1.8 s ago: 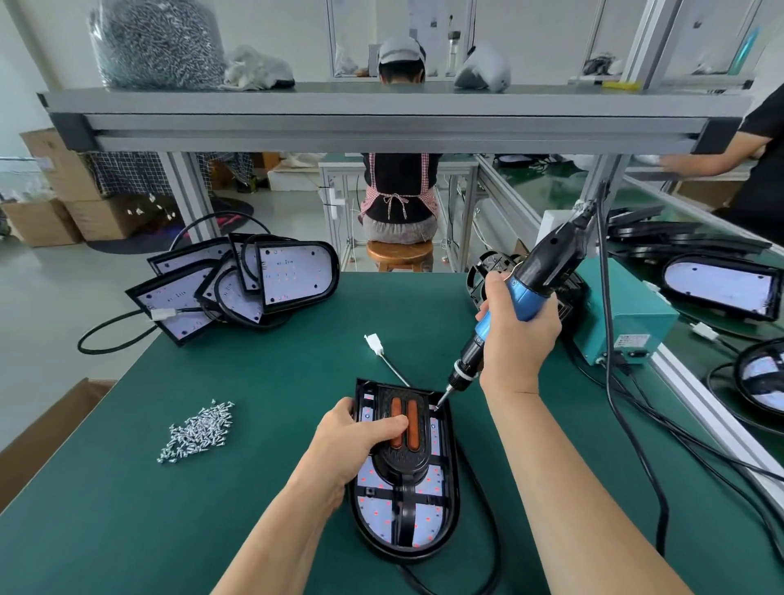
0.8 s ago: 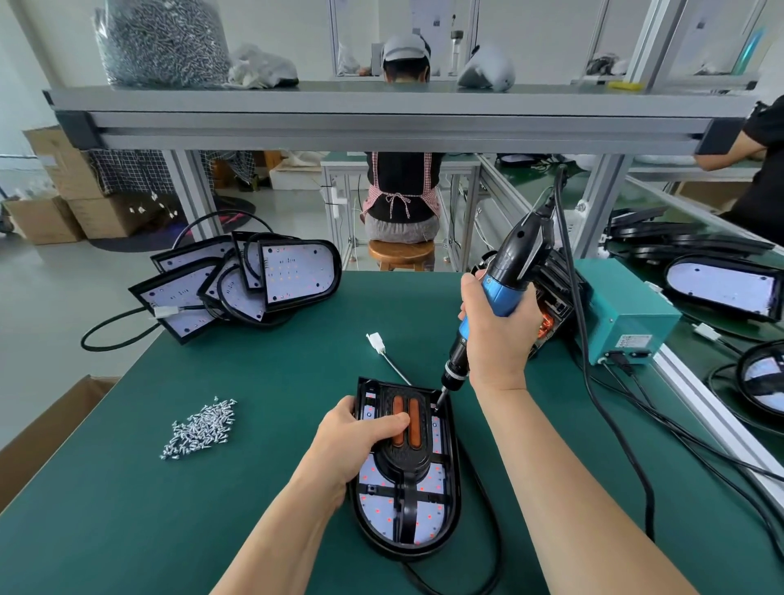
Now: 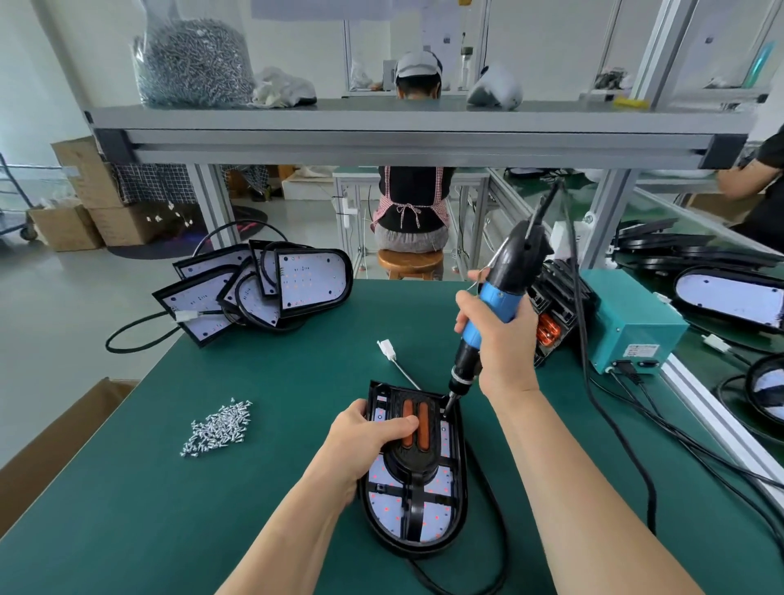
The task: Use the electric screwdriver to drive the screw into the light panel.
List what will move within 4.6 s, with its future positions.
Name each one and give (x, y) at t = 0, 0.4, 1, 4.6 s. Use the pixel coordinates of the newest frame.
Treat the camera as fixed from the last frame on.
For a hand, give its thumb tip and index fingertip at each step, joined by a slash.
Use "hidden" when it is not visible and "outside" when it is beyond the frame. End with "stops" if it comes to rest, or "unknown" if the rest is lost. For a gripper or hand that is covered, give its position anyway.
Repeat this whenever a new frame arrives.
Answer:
blue and black electric screwdriver: (499, 303) (577, 340) (588, 394) (604, 343)
left hand: (416, 425)/(398, 414) (394, 388)/(372, 399) (284, 406)/(276, 378) (396, 426)/(366, 390)
right hand: (460, 293)/(471, 285) (596, 293)/(569, 296) (604, 359)/(553, 352) (594, 299)/(599, 308)

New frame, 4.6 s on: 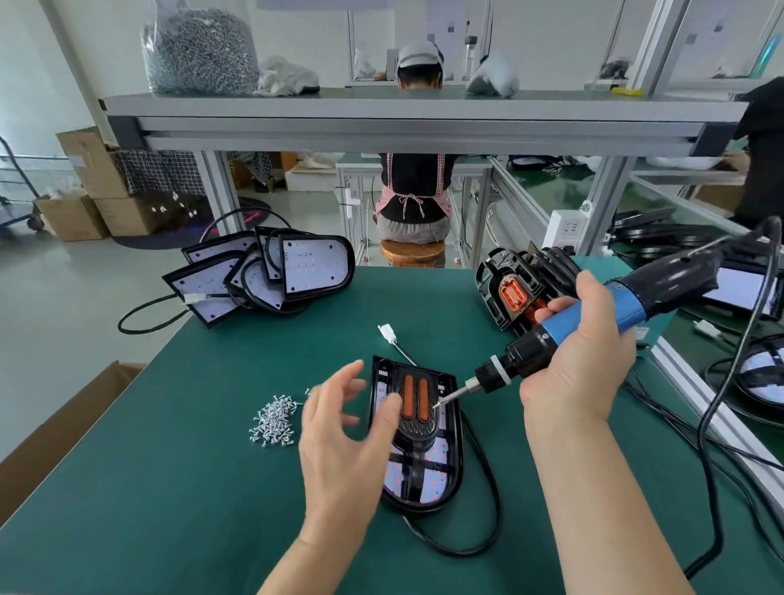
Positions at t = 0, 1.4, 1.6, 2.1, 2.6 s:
blue and black electric screwdriver: (588, 319) (513, 347) (503, 347) (527, 341) (572, 390)
left hand: (393, 396)/(365, 362) (411, 406)/(397, 408) (411, 408)/(397, 408) (411, 406)/(397, 410) (302, 369)/(306, 378)
right hand: (580, 277)/(585, 286) (476, 331)/(488, 335) (466, 337)/(475, 341) (491, 326)/(495, 322) (579, 355)/(566, 358)

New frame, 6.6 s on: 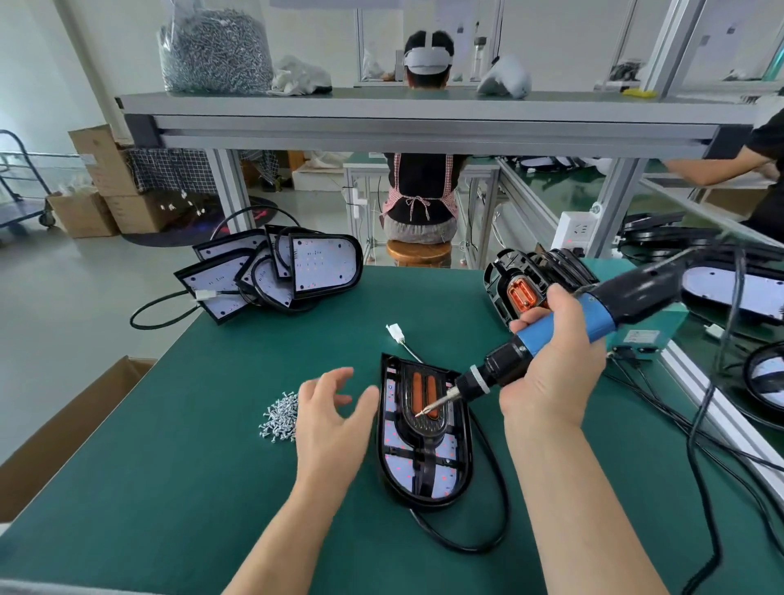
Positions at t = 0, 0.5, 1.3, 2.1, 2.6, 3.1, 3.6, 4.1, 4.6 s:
blue and black electric screwdriver: (564, 326) (487, 326) (453, 323) (530, 318) (574, 399) (573, 401) (560, 344) (572, 323) (572, 326)
small silver screw: hidden hidden hidden hidden (319, 408) (361, 398) (419, 384) (427, 388) (429, 396)
left hand: (371, 383)/(358, 368) (416, 391)/(387, 421) (407, 396)/(369, 408) (407, 382)/(385, 417) (318, 399)/(326, 394) (320, 388)/(323, 393) (418, 392)/(414, 381) (426, 399)/(427, 388) (420, 402)/(429, 373)
right hand: (544, 288)/(549, 293) (457, 306)/(466, 307) (412, 317)/(425, 321) (510, 280)/(512, 279) (581, 360)/(564, 366) (578, 359)/(565, 366) (569, 292)/(565, 304) (577, 272)/(578, 285) (570, 278)/(575, 287)

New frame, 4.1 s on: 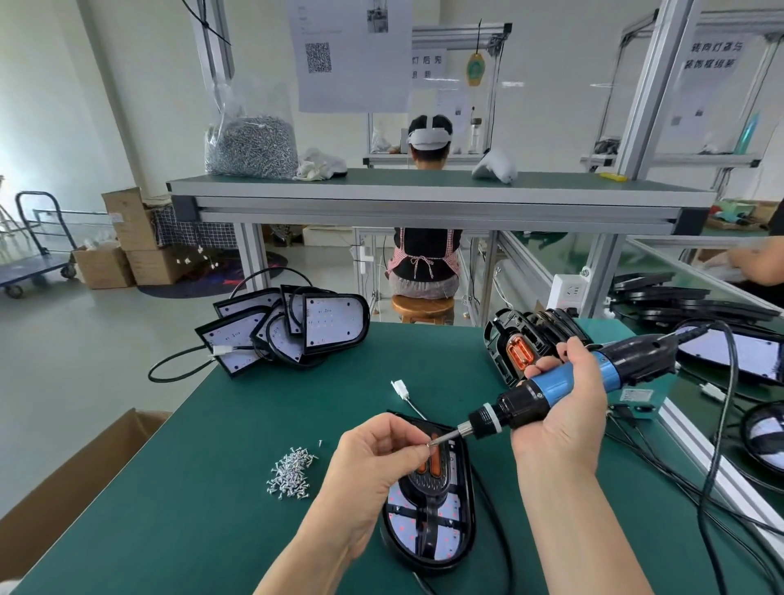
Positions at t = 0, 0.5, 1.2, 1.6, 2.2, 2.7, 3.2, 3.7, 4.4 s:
blue and black electric screwdriver: (561, 383) (561, 386) (547, 380) (514, 341) (465, 328) (451, 327) (450, 331) (437, 333) (467, 329)
small silver screw: (430, 444) (432, 452) (418, 439) (410, 421) (398, 423) (397, 422) (397, 422) hidden hidden
left hand: (429, 454)/(430, 444) (423, 458)/(431, 429) (415, 452)/(418, 421) (424, 449)/(396, 445) (421, 455)/(404, 441) stops
right hand: (562, 337)/(564, 348) (556, 343)/(561, 350) (540, 342)/(546, 351) (494, 311)/(505, 318) (443, 313)/(452, 318) (427, 310)/(437, 314) (427, 314)/(436, 317) (408, 329)/(420, 330) (446, 305)/(450, 301)

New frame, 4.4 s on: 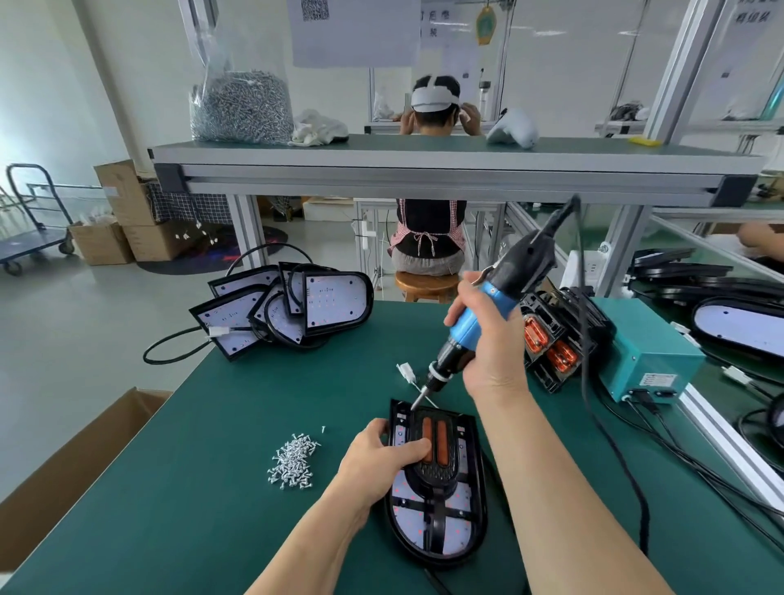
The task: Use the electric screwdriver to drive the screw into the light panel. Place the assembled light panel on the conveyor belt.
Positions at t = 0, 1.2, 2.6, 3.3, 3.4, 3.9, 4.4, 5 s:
blue and black electric screwdriver: (484, 313) (589, 446) (609, 457) stops
light panel with black cover and orange strips: (435, 481) (438, 489) (474, 450) (765, 418) outside outside outside outside
left hand: (431, 447)/(411, 434) (425, 444)/(413, 434) (374, 418)/(390, 421) (385, 434)/(393, 438) (387, 435)/(393, 439) (386, 442)/(397, 439) (389, 440)/(400, 432) (387, 441)/(394, 441)
right hand: (460, 286)/(464, 281) (571, 430)/(594, 446) (472, 468)/(479, 440) (702, 439)/(722, 423) (758, 448)/(781, 433) outside outside outside

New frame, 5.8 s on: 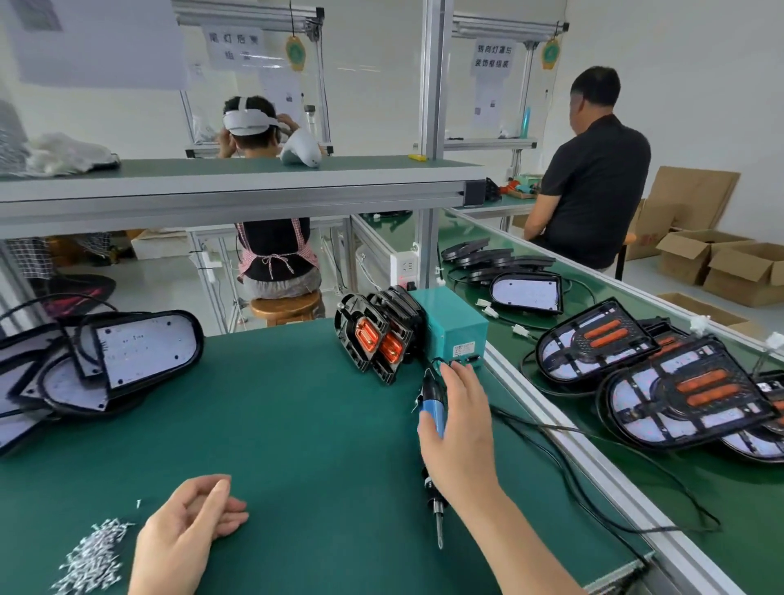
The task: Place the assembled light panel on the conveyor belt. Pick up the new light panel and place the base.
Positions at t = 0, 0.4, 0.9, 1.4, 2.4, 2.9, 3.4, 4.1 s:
white LED panel with black rim: (147, 348) (147, 348) (147, 348) (143, 344) (165, 362) (175, 368) (253, 433) (278, 542)
left hand: (222, 486)/(232, 485) (226, 489)/(235, 487) (217, 469)/(222, 468) (127, 355)/(76, 345) (126, 370)/(122, 382) (117, 378)/(123, 382) (194, 412)/(184, 425) (248, 494)/(240, 502)
right hand: (427, 408)/(444, 362) (302, 450)/(318, 400) (282, 467)/(285, 431) (274, 529)/(272, 492) (263, 485)/(261, 460) (277, 510)/(280, 484) (320, 439)/(313, 424) (283, 439)/(263, 448)

